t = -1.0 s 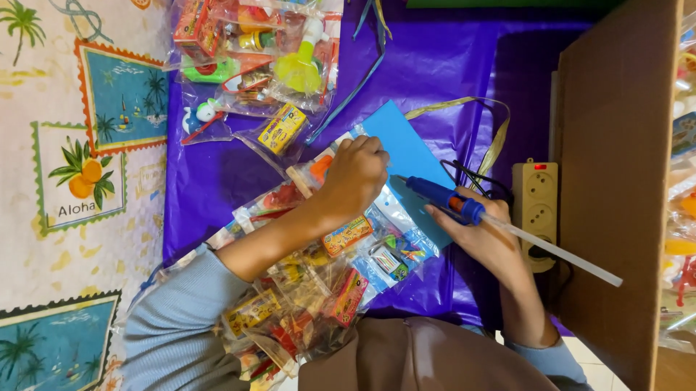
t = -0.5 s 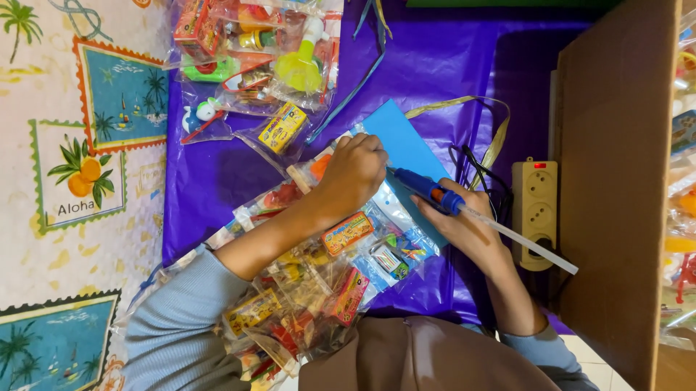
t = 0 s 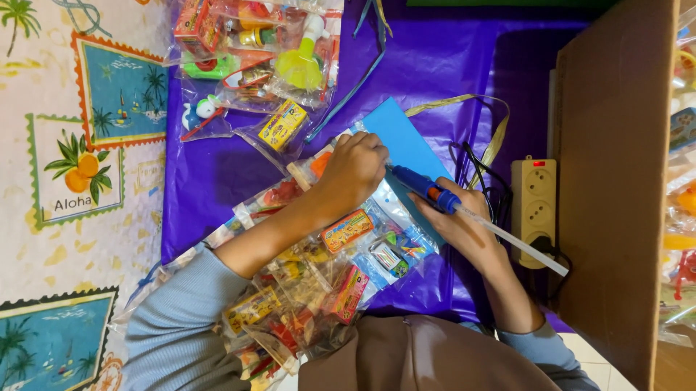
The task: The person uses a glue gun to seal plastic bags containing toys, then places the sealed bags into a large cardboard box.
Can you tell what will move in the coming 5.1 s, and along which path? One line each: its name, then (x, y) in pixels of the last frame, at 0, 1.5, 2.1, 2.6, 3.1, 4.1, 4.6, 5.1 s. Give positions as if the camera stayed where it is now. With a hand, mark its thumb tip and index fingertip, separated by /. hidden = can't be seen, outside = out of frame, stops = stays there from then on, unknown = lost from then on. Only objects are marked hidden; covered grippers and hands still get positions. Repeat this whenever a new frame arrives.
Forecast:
blue hot glue gun: (427, 189) (428, 195) (419, 186) (461, 183) (461, 183) (441, 192) (435, 190) (433, 191)
left hand: (381, 160)/(384, 160) (379, 159)/(383, 160) (379, 163)/(384, 162) (379, 173)/(387, 168) stops
right hand: (413, 196)/(433, 207) (418, 203)/(438, 211) (410, 205)/(432, 205) (444, 193)/(463, 200) (443, 187)/(459, 193) (425, 203)/(446, 209) (422, 199)/(443, 207) (420, 200)/(444, 209)

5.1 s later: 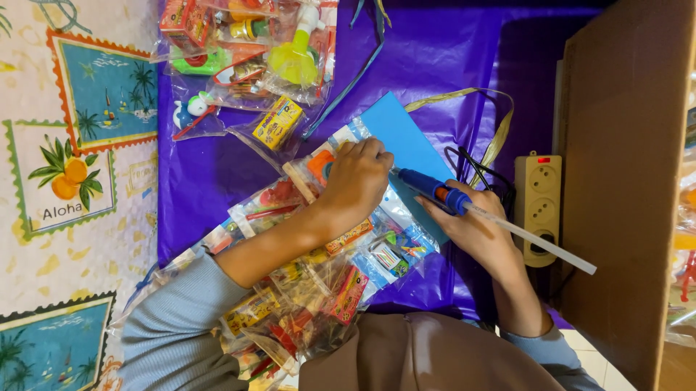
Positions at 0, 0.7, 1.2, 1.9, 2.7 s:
blue hot glue gun: (434, 190) (435, 192) (454, 191) (453, 194) (441, 192)
right hand: (421, 200)/(445, 209) (422, 205)/(445, 209) (438, 200)/(458, 207) (434, 205)/(453, 212) (422, 201)/(440, 205)

